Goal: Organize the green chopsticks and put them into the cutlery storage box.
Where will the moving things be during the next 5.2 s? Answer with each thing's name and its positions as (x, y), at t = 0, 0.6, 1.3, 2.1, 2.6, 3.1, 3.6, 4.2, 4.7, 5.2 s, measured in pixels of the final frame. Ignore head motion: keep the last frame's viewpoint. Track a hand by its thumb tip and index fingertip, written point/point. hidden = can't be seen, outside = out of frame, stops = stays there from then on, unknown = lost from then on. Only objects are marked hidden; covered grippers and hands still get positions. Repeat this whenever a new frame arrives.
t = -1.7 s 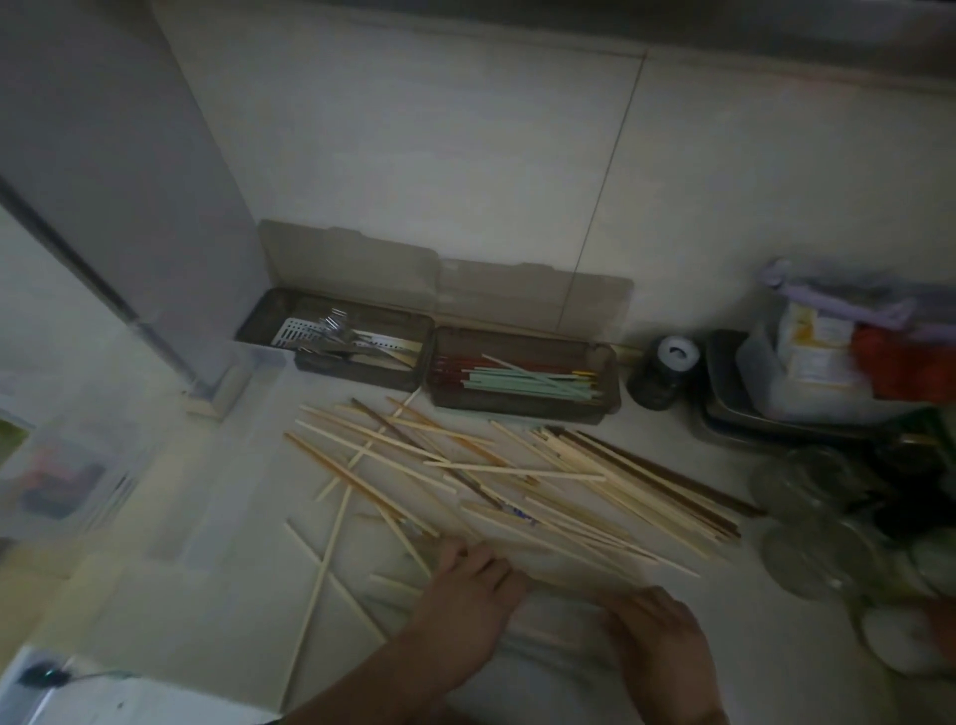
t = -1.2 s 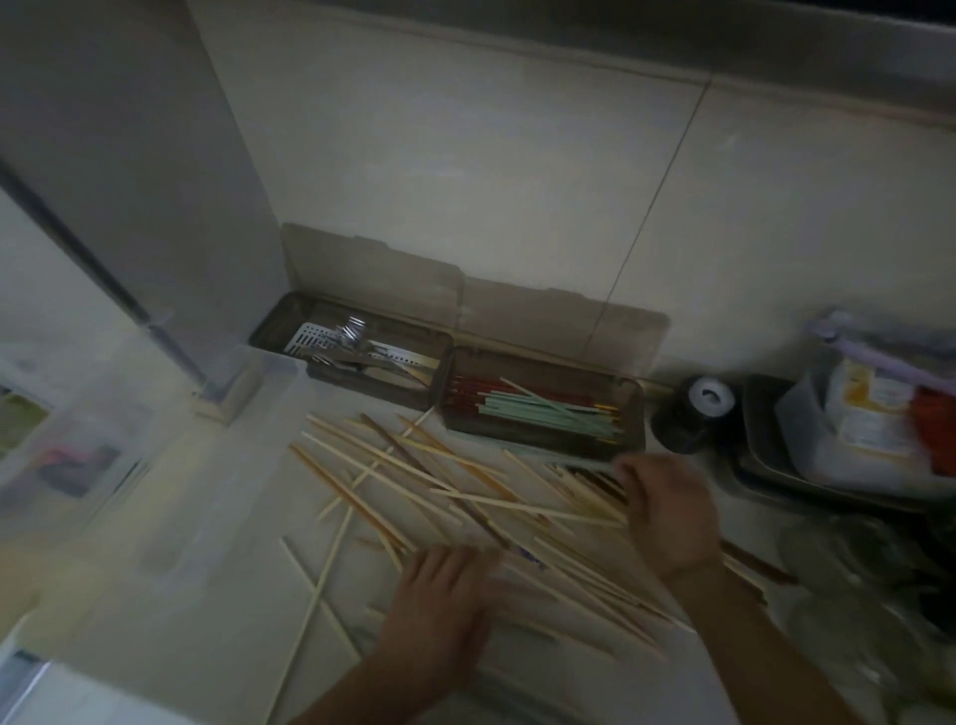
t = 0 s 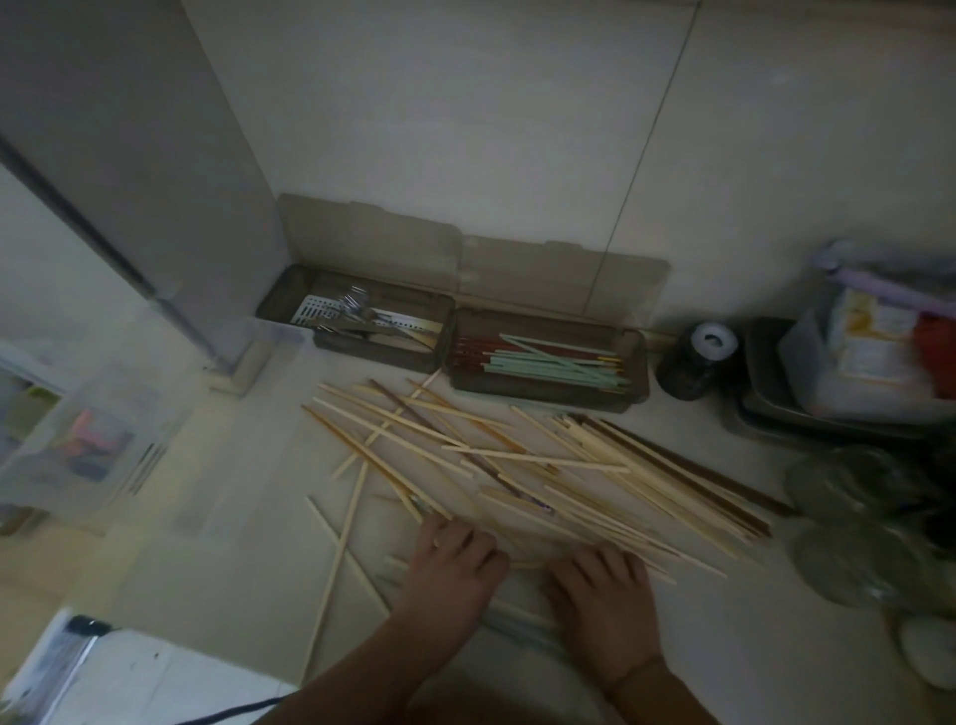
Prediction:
green chopstick: (538, 646) (538, 646) (538, 646) (643, 604) (553, 347) (552, 354) hidden hidden hidden hidden
green chopstick: (523, 628) (523, 628) (523, 628) (523, 628) (523, 628) (523, 628) (549, 642) (565, 367) (540, 351) (563, 352)
green chopstick: hidden hidden hidden (488, 629) (488, 629) (488, 629) (488, 629) (488, 629) (497, 634) (545, 492)
left hand: (494, 575)/(495, 567) (500, 577)/(502, 559) (494, 575)/(500, 559) (492, 572)/(500, 560) (496, 576)/(500, 561) (494, 576)/(501, 562) (491, 572)/(497, 559) (490, 578)/(500, 542) (501, 635)/(494, 617) (542, 499)/(542, 496)
right hand: (551, 583)/(557, 584) (660, 486)/(651, 485) (597, 419)/(596, 416) (693, 622)/(687, 612) (603, 367)/(598, 371) (588, 552)/(584, 557) (607, 653)/(612, 656) (624, 392)/(609, 381) (579, 373)/(572, 361) (600, 509)/(588, 499)

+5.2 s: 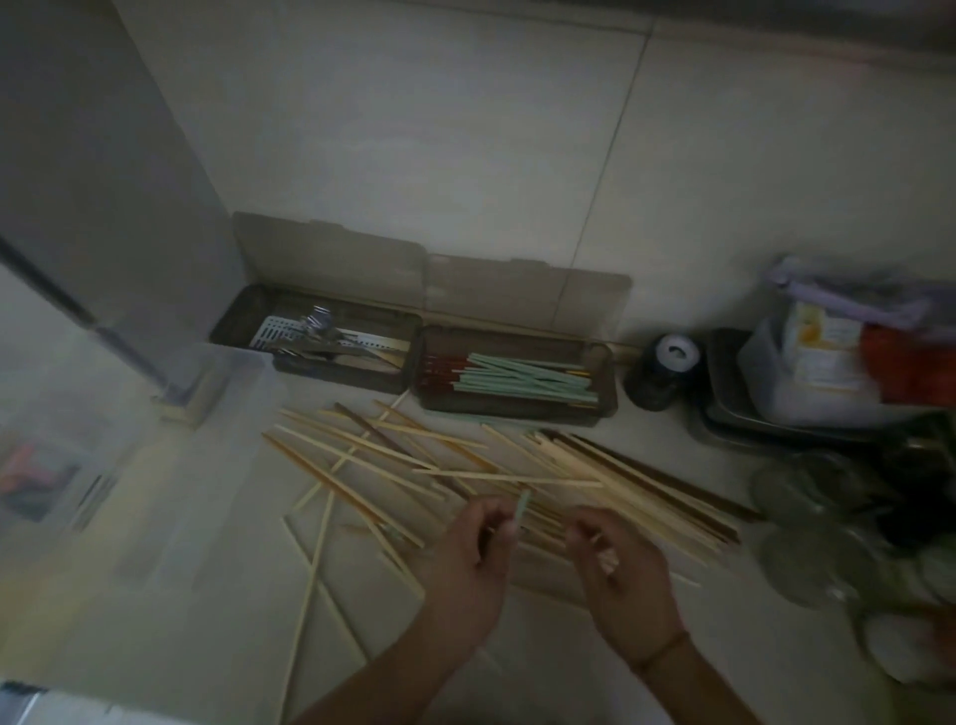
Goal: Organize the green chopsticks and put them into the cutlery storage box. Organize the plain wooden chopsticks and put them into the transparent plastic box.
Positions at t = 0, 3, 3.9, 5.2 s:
transparent plastic box with hinged lid: (182, 466) (182, 466) (171, 472) (200, 475)
pale wooden chopstick: hidden (209, 512) (142, 489) (120, 485)
pale wooden chopstick: (326, 592) (326, 592) hidden (454, 608)
left hand: (514, 523)/(514, 519) outside outside/(10, 418) (52, 441)/(59, 405)
right hand: (573, 530)/(560, 521) (258, 513)/(209, 497) (154, 467)/(172, 442) (534, 697)/(491, 639)

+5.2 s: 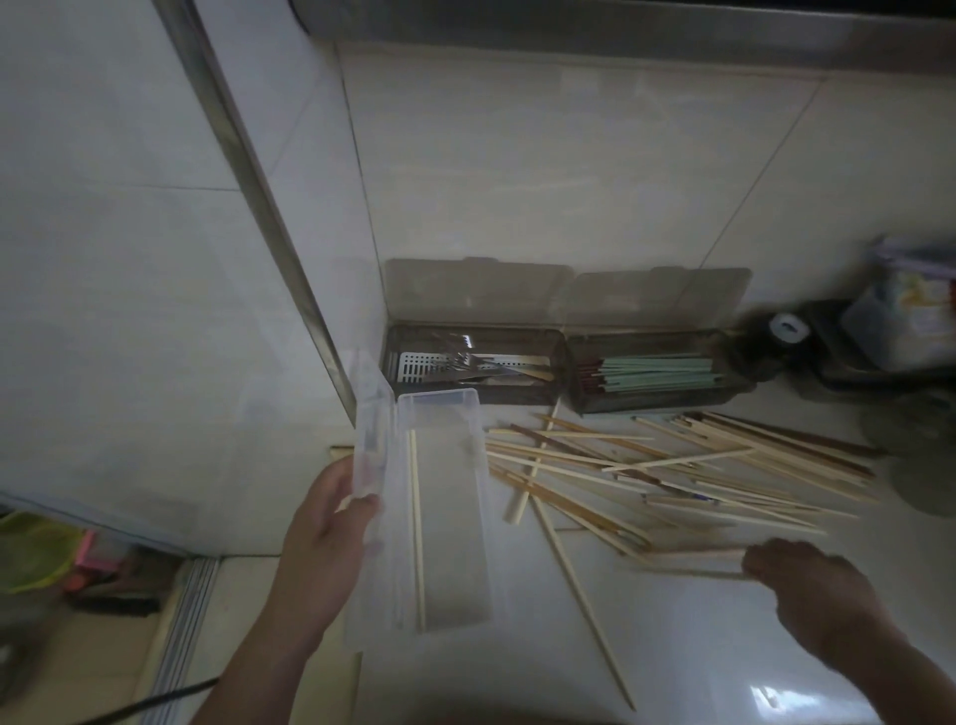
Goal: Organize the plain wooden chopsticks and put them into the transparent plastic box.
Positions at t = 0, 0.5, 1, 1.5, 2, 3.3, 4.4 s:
pale wooden chopstick: (710, 574) (431, 511) (432, 519) (425, 521) (425, 521) hidden hidden
long pale wooden chopstick: (584, 601) (584, 601) (584, 601) (572, 593) (575, 530) (427, 528) (424, 527)
tan wooden chopstick: (575, 519) (575, 519) (575, 519) (575, 519) (575, 519) (575, 519) (485, 444)
right hand: (803, 630)/(752, 592) (443, 515)/(418, 520) (434, 545)/(431, 533) (560, 583)/(575, 564) (592, 556)/(557, 534) (432, 547)/(431, 528) (475, 496)/(469, 464)

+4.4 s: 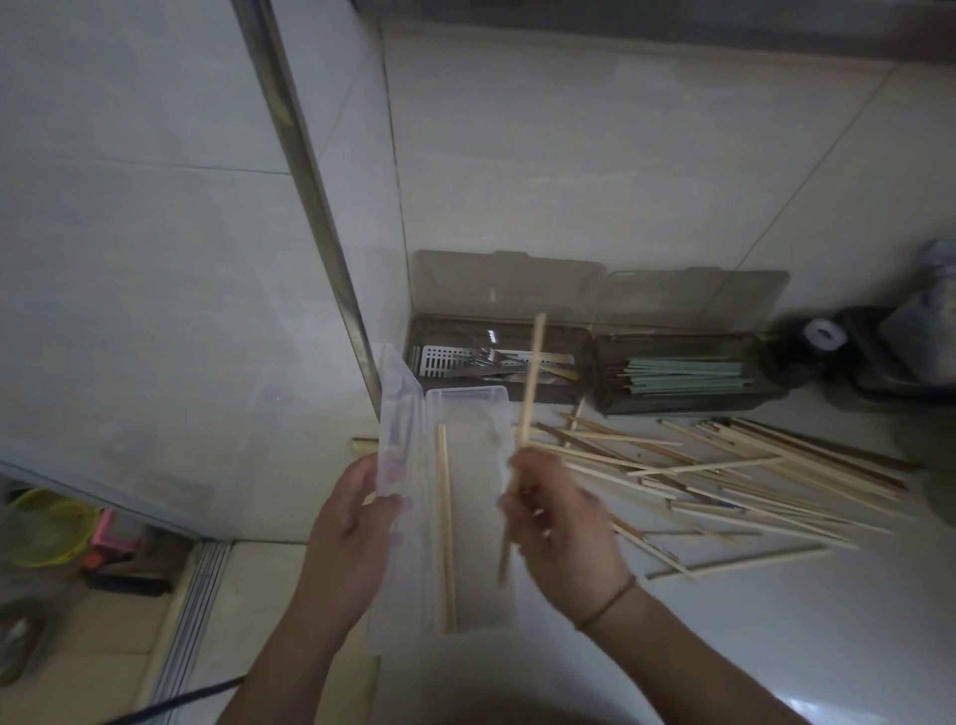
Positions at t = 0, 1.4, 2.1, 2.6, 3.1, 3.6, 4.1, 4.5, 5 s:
tan wooden chopstick: (523, 445) (470, 521) (470, 521) (470, 521) (470, 521) (470, 521) (470, 521) (470, 521) hidden
pale wooden chopstick: hidden (601, 498) (640, 489) (501, 472) (470, 515) (463, 523) hidden hidden hidden
thick wooden chopstick: (739, 564) (739, 564) (739, 564) (739, 564) (739, 564) (739, 564) (771, 589) (791, 492) (477, 523)
right hand: (506, 497)/(502, 464) (629, 572)/(628, 542) (725, 521)/(718, 520) (506, 477)/(469, 436) (451, 528)/(465, 502) (643, 542)/(627, 526) (750, 605)/(744, 588) (661, 481)/(652, 474) (464, 533)/(464, 510)

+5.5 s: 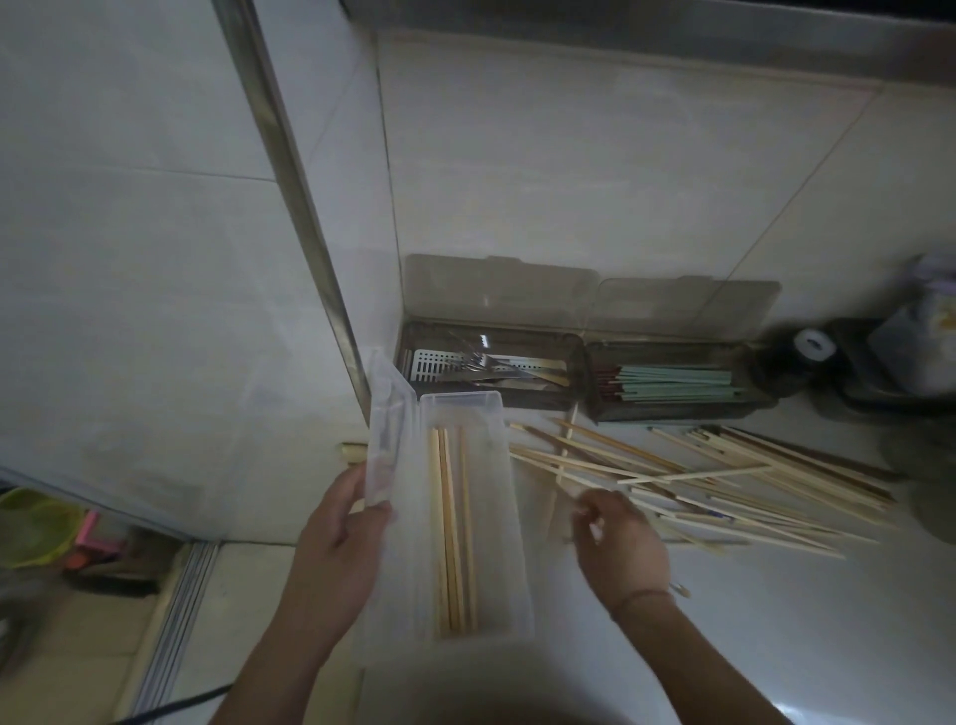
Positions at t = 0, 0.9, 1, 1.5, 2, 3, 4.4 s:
orange-brown chopstick with patterned end: (597, 516) (470, 501) (469, 502) (495, 535) stops
thin wooden chopstick: (672, 541) (672, 541) (672, 541) (672, 541) (644, 564) (469, 520) hidden
pale wooden chopstick: (560, 471) (560, 471) (560, 471) (560, 471) (560, 471) (560, 471) (573, 537)
right hand: (577, 516)/(570, 508) (481, 538)/(460, 507) (471, 538)/(459, 517) (522, 514)/(510, 512) (637, 569)/(637, 569) (452, 535)/(452, 488) (577, 619)/(563, 595)

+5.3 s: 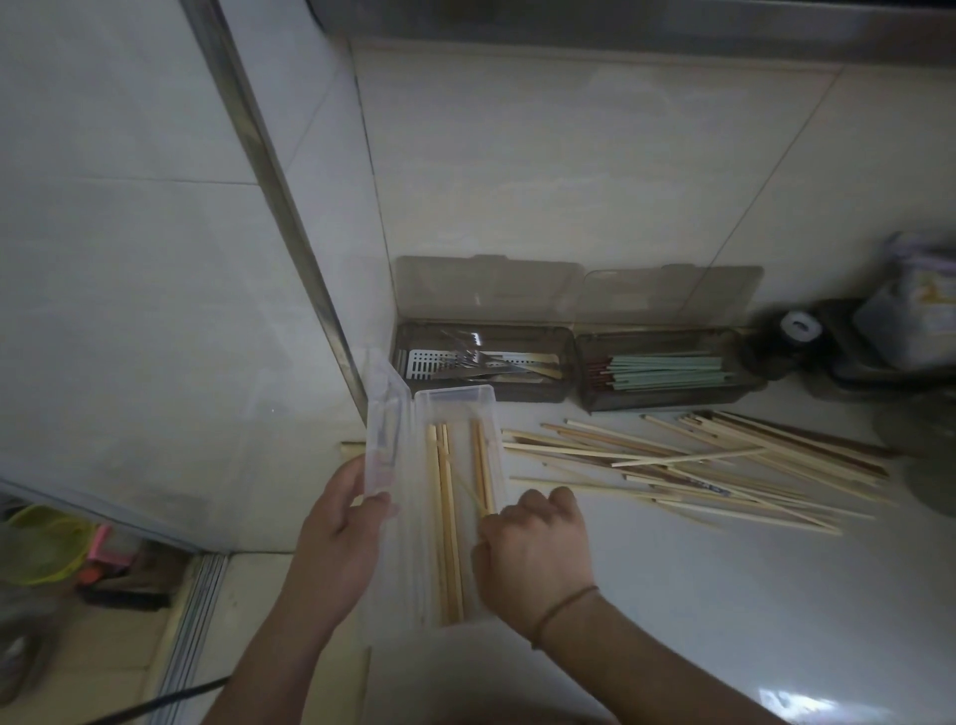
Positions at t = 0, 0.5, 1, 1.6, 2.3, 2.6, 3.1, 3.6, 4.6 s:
pale wooden chopstick: (478, 508) (472, 527) (466, 510) (467, 511) hidden hidden hidden hidden hidden
pale wooden chopstick: (590, 487) (590, 487) (590, 487) (591, 492) (449, 485) (448, 510) (466, 512) hidden hidden
thin wooden chopstick: hidden hidden hidden hidden (629, 491) (629, 491) (629, 491) (620, 501) (471, 482)
right hand: (491, 563)/(504, 577) (482, 565)/(500, 565) (451, 588)/(463, 546) (626, 530)/(620, 516) (465, 514)/(452, 495) (460, 532)/(453, 508) (566, 496)/(557, 496) (630, 526)/(628, 530) (469, 512)/(479, 510)

